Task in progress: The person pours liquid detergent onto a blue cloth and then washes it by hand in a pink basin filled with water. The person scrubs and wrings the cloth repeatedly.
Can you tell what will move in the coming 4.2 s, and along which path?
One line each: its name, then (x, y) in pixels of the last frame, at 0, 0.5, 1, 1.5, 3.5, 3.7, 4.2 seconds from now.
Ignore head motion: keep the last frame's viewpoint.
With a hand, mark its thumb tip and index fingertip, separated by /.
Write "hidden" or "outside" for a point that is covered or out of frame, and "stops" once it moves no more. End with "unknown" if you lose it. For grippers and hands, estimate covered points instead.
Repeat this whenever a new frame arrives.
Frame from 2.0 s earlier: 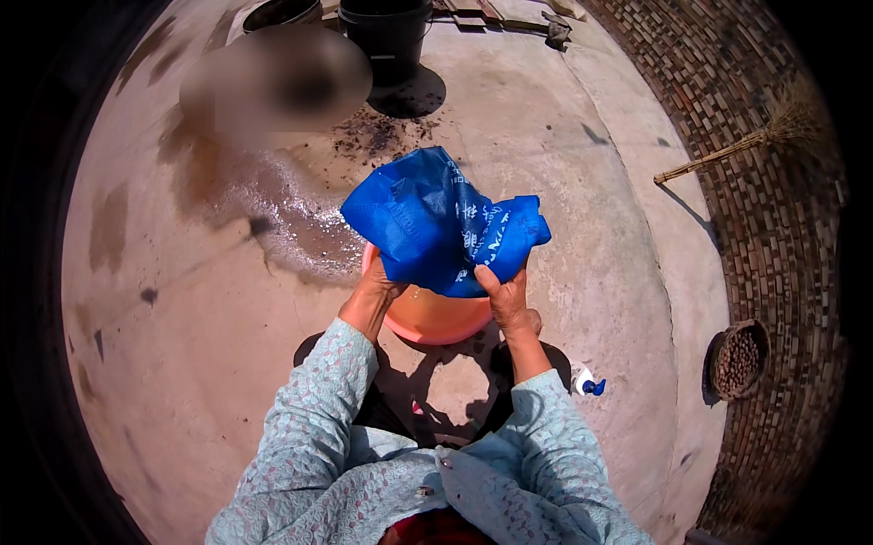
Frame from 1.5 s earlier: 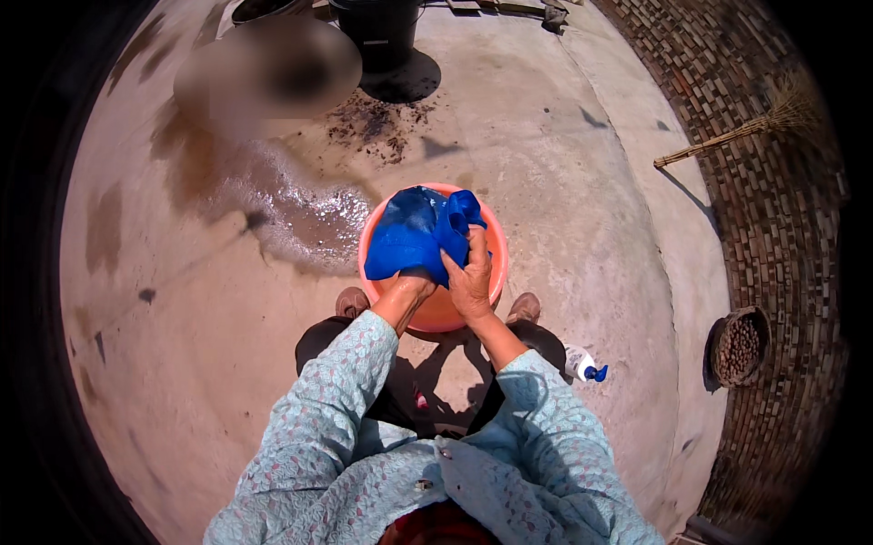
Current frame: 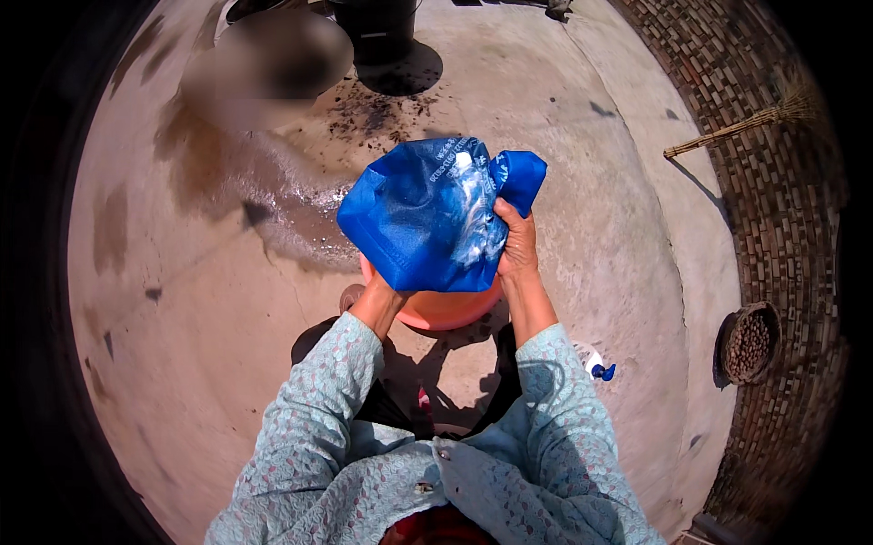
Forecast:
blue cloth with white print: (436, 214) (463, 212) (463, 215) (446, 225) (454, 240) (429, 226) (431, 222)
left hand: (410, 216)/(421, 205) (379, 207)/(400, 200) (391, 211)/(405, 208) (437, 222)/(448, 216) (454, 215)/(460, 208) (428, 191)/(440, 204) (428, 192)/(438, 208)
right hand: (497, 199)/(495, 183) (555, 195)/(536, 184) (537, 190)/(532, 177) (465, 199)/(472, 198) (475, 184)/(475, 192) (428, 230)/(440, 224) (421, 237)/(431, 240)

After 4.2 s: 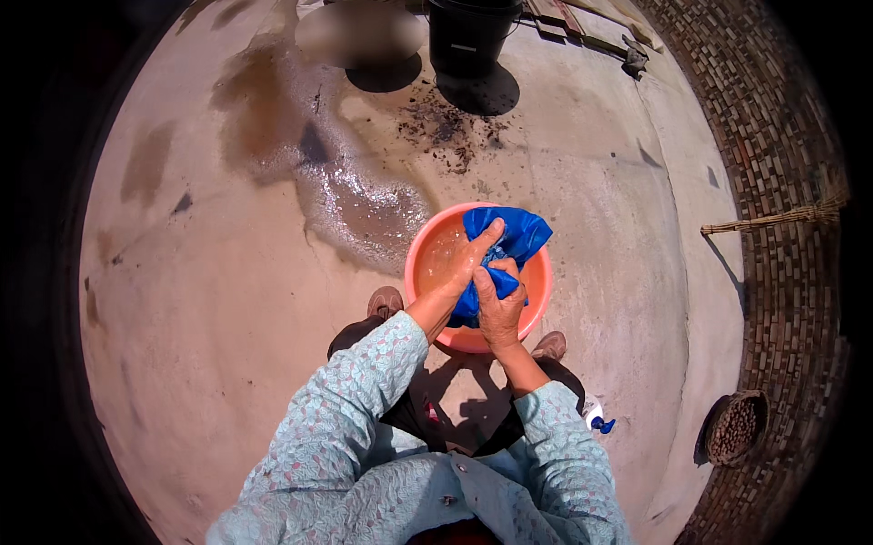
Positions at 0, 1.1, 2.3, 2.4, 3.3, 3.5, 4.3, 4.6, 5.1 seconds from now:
blue cloth with white print: (501, 252) (517, 282) (518, 239) (504, 224) (510, 253) (520, 259) (528, 270) (520, 246) (529, 246)
left hand: (506, 223)/(506, 239) (523, 234)/(533, 238) (512, 234)/(517, 228) (499, 218)/(507, 212) (495, 225)/(498, 232) (525, 246)/(528, 253) (527, 238)/(534, 240) (456, 191)/(488, 198) (520, 227)/(520, 215)
right hand: (490, 264)/(496, 268) (566, 233)/(553, 230) (515, 251)/(529, 242) (490, 268)/(509, 257) (483, 275)/(502, 257) (536, 243)/(552, 232) (547, 236)/(559, 224) (587, 241)/(599, 228) (562, 243)/(581, 240)

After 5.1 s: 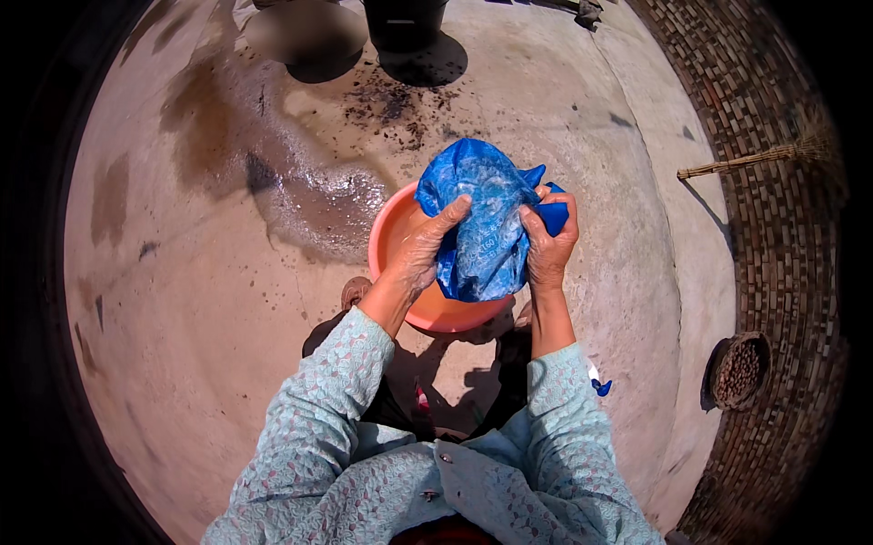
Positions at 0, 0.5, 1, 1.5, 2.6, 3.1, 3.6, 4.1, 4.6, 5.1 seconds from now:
blue cloth with white print: (483, 218) (479, 231) (468, 224) (470, 237) (477, 230) (465, 250) (491, 223) (468, 225) (455, 224) (481, 241)
left hand: (467, 199)/(469, 186) (477, 220)/(483, 216) (458, 212)/(465, 219) (470, 220)/(478, 232) (466, 233)/(474, 227) (464, 228)/(474, 230) (414, 167)/(449, 170) (439, 177)/(456, 177) (440, 201)/(448, 198) (470, 211)/(479, 217)
right hand: (521, 208)/(541, 202) (491, 211)/(507, 208) (453, 235)/(469, 222) (473, 225)/(486, 212) (446, 243)/(455, 232) (476, 213)/(488, 205) (589, 193)/(572, 175) (491, 219)/(510, 204) (450, 244)/(456, 227) (480, 212)/(491, 218)

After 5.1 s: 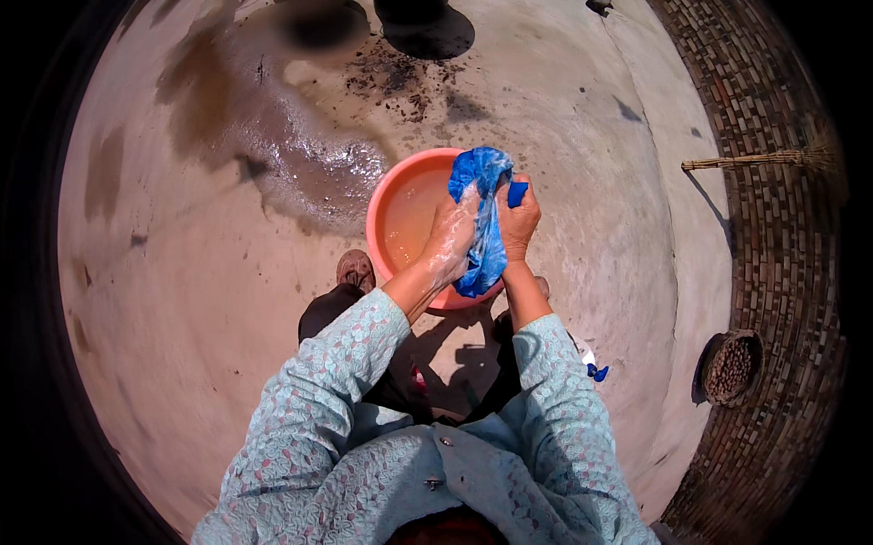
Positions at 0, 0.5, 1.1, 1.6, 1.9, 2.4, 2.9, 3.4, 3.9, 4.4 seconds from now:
blue cloth with white print: (484, 215) (487, 217) (502, 181) (499, 196) (479, 194) (492, 208) (497, 199) (477, 192) (500, 195) (467, 188)
left hand: (474, 183)/(484, 190) (482, 163)/(501, 170) (456, 163)/(461, 153) (486, 187)/(492, 194) (465, 189)/(481, 201) (487, 199)/(486, 205) (508, 201)/(510, 203) (439, 153)/(449, 154) (481, 204)/(483, 185) (474, 200)/(480, 195)
right hand: (484, 184)/(496, 191) (508, 175)/(515, 181) (557, 186)/(584, 148) (507, 177)/(513, 180) (477, 190)/(492, 189) (501, 180)/(510, 186) (524, 172)/(525, 172) (524, 186)/(527, 167) (511, 179)/(522, 166) (475, 187)/(487, 188)

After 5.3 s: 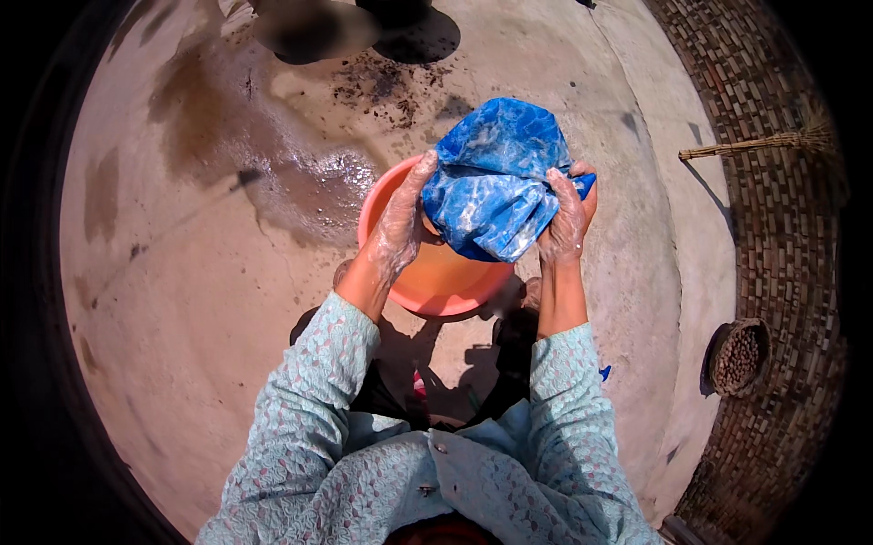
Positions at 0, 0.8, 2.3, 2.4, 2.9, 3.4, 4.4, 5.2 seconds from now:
blue cloth with white print: (495, 180) (471, 188) (502, 206) (491, 205) (468, 196) (487, 191) (425, 156) (417, 143)
left hand: (432, 159)/(448, 162) (463, 198)/(458, 184) (493, 219)/(489, 200) (492, 216)/(489, 203) (470, 191)/(474, 192) (443, 159)/(451, 155) (385, 140)/(400, 136) (366, 130)/(400, 121)
right hand: (548, 175)/(567, 168) (450, 198)/(468, 207) (510, 176)/(511, 169) (503, 181)/(506, 170) (472, 202)/(482, 217) (551, 170)/(550, 160) (544, 179)/(552, 160) (501, 195)/(515, 155)

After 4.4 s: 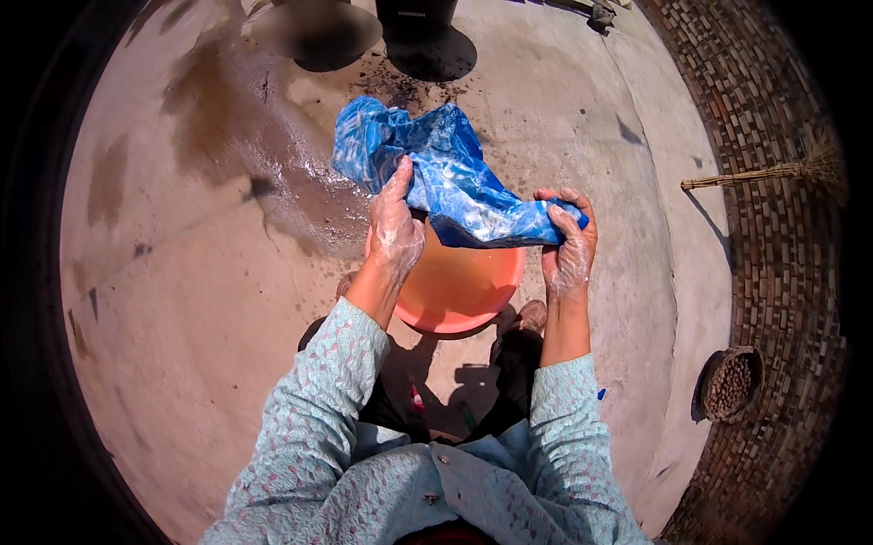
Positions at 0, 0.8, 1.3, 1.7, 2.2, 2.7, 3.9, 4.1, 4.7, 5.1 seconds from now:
blue cloth with white print: (443, 177) (437, 165) (451, 175) (448, 174) (486, 188) (451, 189) (473, 192) (456, 188) (465, 225) (476, 215)
left hand: (405, 159)/(419, 155) (389, 147)/(421, 141) (431, 183)/(431, 178) (422, 194)/(414, 206) (439, 199)/(435, 198) (444, 210)/(440, 204) (469, 218)/(468, 198) (463, 214)/(471, 201) (472, 235)/(483, 233) (475, 202)/(482, 199)
right hand: (555, 207)/(564, 189) (514, 221)/(528, 182) (515, 213)/(512, 189) (516, 207)/(518, 191) (569, 211)/(563, 189) (497, 215)/(508, 193) (482, 213)/(505, 192) (452, 225)/(474, 212) (495, 193)/(513, 192) (513, 198)/(521, 196)

